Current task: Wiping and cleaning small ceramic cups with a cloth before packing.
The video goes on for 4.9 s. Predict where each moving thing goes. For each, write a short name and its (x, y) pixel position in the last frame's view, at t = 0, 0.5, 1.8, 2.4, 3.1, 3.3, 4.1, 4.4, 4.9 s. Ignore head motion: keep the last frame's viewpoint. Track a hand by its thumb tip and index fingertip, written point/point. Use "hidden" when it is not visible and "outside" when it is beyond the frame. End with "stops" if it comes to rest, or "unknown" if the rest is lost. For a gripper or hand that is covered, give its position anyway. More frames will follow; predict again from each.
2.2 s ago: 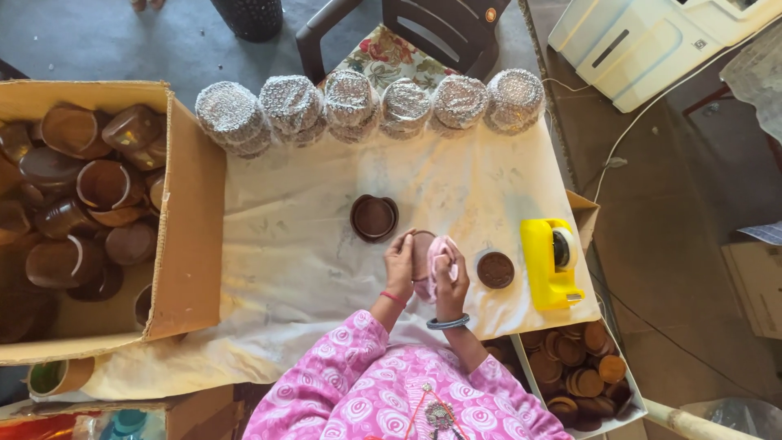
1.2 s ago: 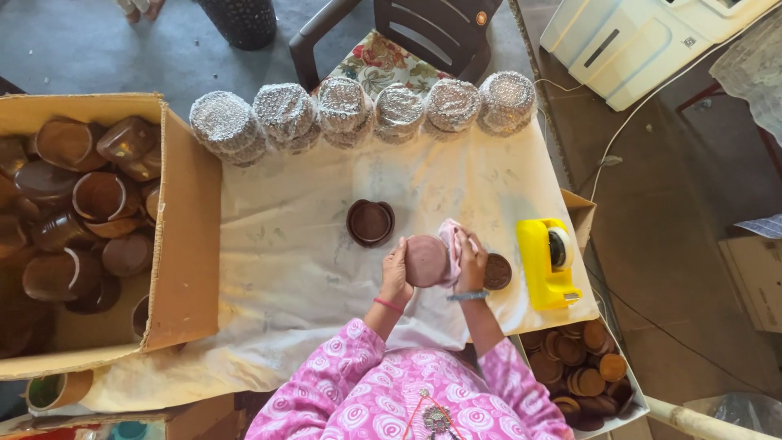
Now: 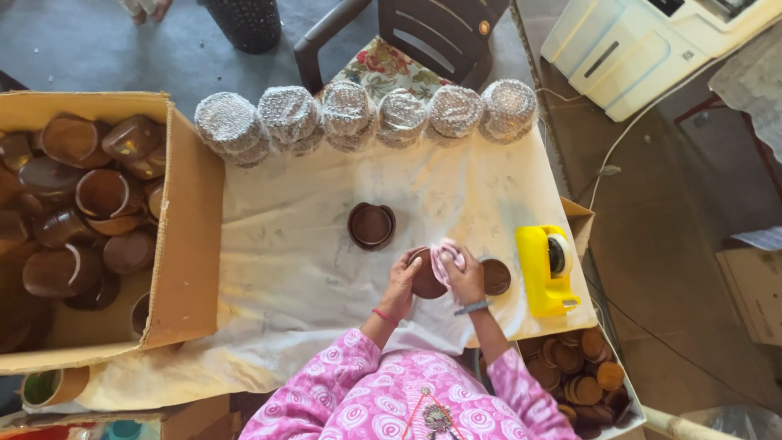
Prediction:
pink cloth: (446, 258) (455, 290) (453, 292) (445, 293) (425, 265) stops
brown ceramic lid: (426, 273) (373, 224) (377, 228) (454, 249) (464, 299) (484, 338) (493, 414) (492, 405) hidden
left hand: (421, 257)/(427, 246) (364, 227)/(356, 215) (365, 246)/(387, 205) (443, 274)/(454, 223) (462, 324)/(475, 272) (449, 326)/(465, 277) (434, 317)/(452, 288) stops
right hand: (445, 255)/(446, 246) (453, 285)/(456, 278) (451, 285)/(455, 280) (443, 286)/(447, 281) (470, 314)/(468, 306) (493, 355)/(492, 352) (502, 418)/(496, 423) (499, 408)/(496, 414) (486, 399)/(485, 400)

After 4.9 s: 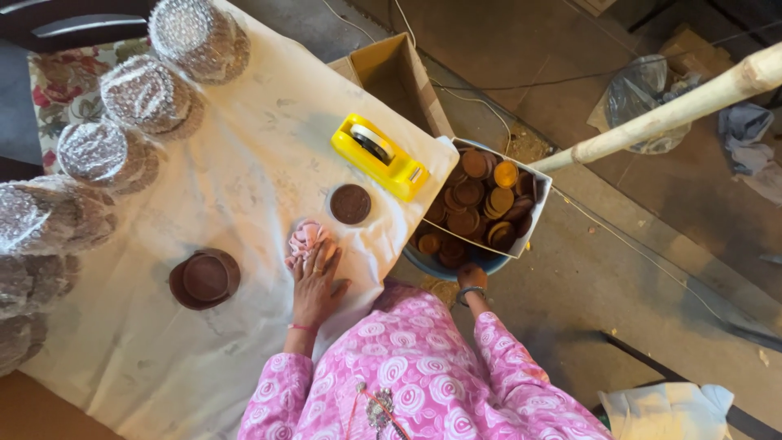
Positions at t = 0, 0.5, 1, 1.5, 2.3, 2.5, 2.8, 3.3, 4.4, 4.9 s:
left hand: (348, 282)/(338, 247) (350, 275)/(334, 243) (357, 269)/(341, 236) (356, 268)/(342, 237) (353, 265)/(342, 234) (352, 264)/(342, 234) (347, 258)/(337, 230) (342, 260)/(332, 234) stops
right hand: (463, 267)/(464, 267) (436, 251)/(456, 242) (429, 248)/(440, 241) (430, 253)/(434, 250) (427, 255)/(427, 238) (431, 264)/(430, 243) (442, 246)/(445, 246) (495, 204)/(506, 205) (488, 223)/(502, 226) (483, 224)/(484, 221)

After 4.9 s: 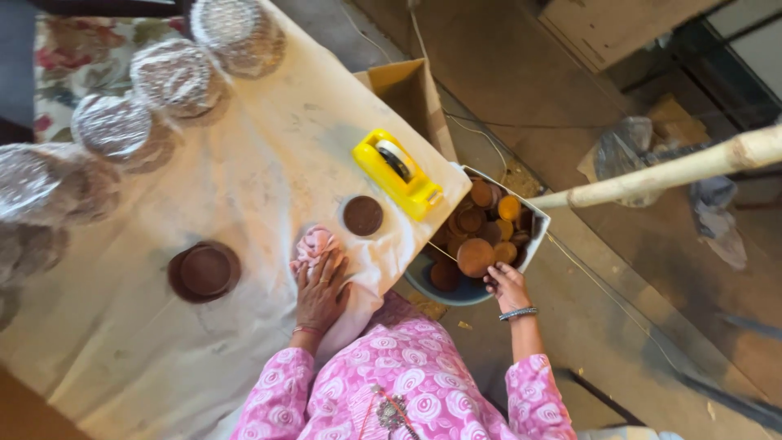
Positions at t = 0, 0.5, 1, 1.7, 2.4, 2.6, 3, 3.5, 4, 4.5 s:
pink cloth: (316, 248) (316, 248) (316, 248) (328, 289) (315, 277) stops
light brown ceramic lid: (475, 257) (390, 248) (305, 294) (419, 293) hidden hidden hidden hidden hidden hidden
left hand: (349, 284)/(343, 258) (351, 296)/(351, 273) (267, 290)/(297, 264) (309, 285)/(324, 272) (313, 282)/(326, 278) (311, 282)/(324, 278) (311, 283)/(323, 280) (315, 287)/(328, 286) (316, 281)/(328, 281) (303, 264)/(314, 264)
right hand: (490, 267)/(491, 265) (407, 251)/(405, 245) (326, 302)/(317, 296) (429, 298)/(434, 294) (451, 263)/(454, 255) (457, 267)/(461, 256) (463, 286)/(468, 279) (419, 290)/(423, 280) (417, 295)/(421, 279) (434, 300)/(440, 294)

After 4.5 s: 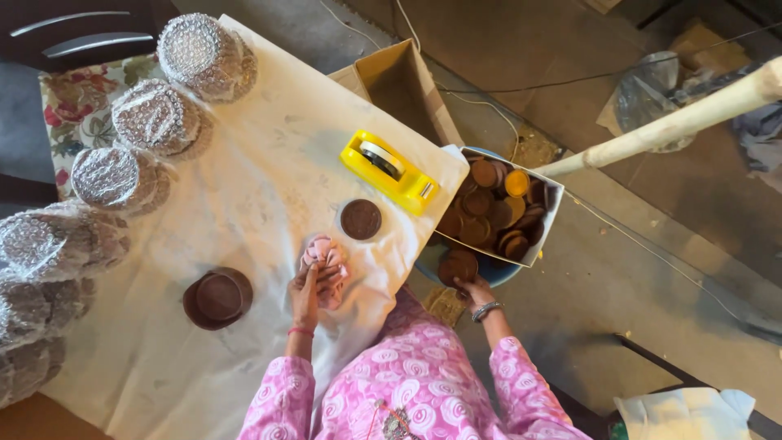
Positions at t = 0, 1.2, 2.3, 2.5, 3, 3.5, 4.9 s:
brown ceramic lid: (458, 268) (461, 254) (495, 262) hidden hidden hidden hidden
left hand: (314, 264)/(326, 262) (310, 267)/(323, 262) (308, 270)/(321, 265) (308, 270)/(321, 266) (307, 274)/(320, 270) (304, 283)/(318, 280) (312, 273)/(326, 270)
right hand: (455, 278)/(461, 271) (472, 256)/(473, 260) (501, 263)/(505, 263) (499, 256)/(501, 256) (470, 266)/(469, 269) (430, 276)/(435, 266) (442, 275)/(447, 266)

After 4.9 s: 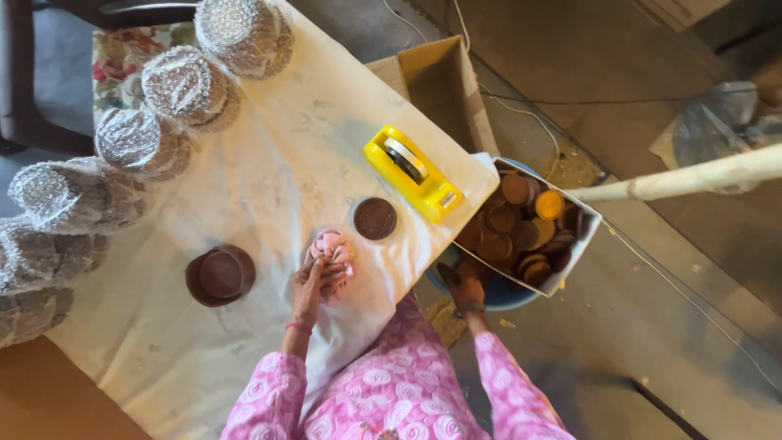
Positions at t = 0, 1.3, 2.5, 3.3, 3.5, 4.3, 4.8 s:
pink cloth: (331, 258) (331, 258) (331, 258) (331, 258) (331, 258) (319, 271) (244, 354)
dark brown ceramic lid: hidden hidden (414, 285) (360, 237) stops
maroon ceramic lid: hidden hidden (423, 308) (390, 254) (340, 290) (238, 357) (230, 366)
left hand: (318, 260)/(333, 259) (331, 283)/(346, 280) (332, 266)/(342, 261) (296, 284)/(321, 273) (281, 288)/(319, 264) (188, 366)/(214, 323) (192, 364)/(204, 331)
right hand: (451, 280)/(457, 271) (421, 258)/(426, 246) (436, 291)/(435, 271) (407, 253)/(410, 235) (366, 275)/(364, 256) (318, 271)/(313, 251) (253, 375)/(224, 373)

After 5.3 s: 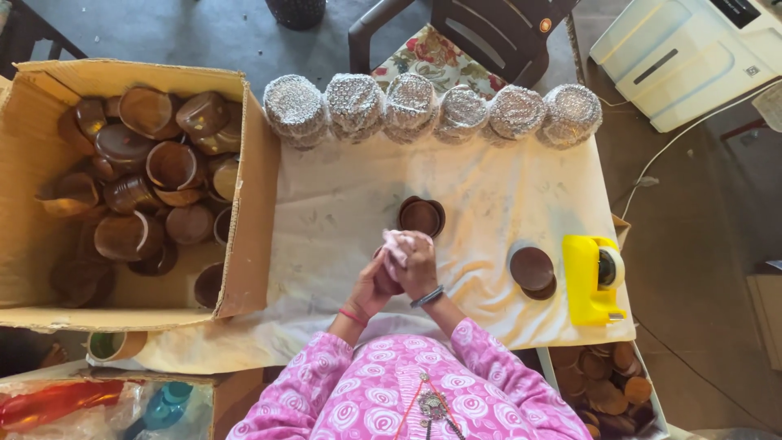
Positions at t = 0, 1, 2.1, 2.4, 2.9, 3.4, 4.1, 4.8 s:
pink cloth: (398, 249) (387, 263) (371, 264) (394, 242) (448, 254) (495, 255) (488, 249) (488, 249)
maroon ceramic lid: (389, 274) hidden hidden hidden (425, 263) (436, 275) (422, 220) (419, 226)
left hand: (378, 251)/(393, 243) (364, 240)/(393, 241) (345, 234)/(372, 219) (381, 247)/(394, 247) (414, 255)/(410, 247) (417, 272)/(420, 265) (371, 262)/(377, 259) (384, 270)/(390, 267)
right hand: (388, 256)/(388, 238) (375, 281)/(373, 257) (369, 281)/(361, 261) (393, 247)/(393, 231) (460, 255)/(457, 242) (458, 265)/(462, 259) (438, 217)/(443, 212) (422, 215)/(430, 204)

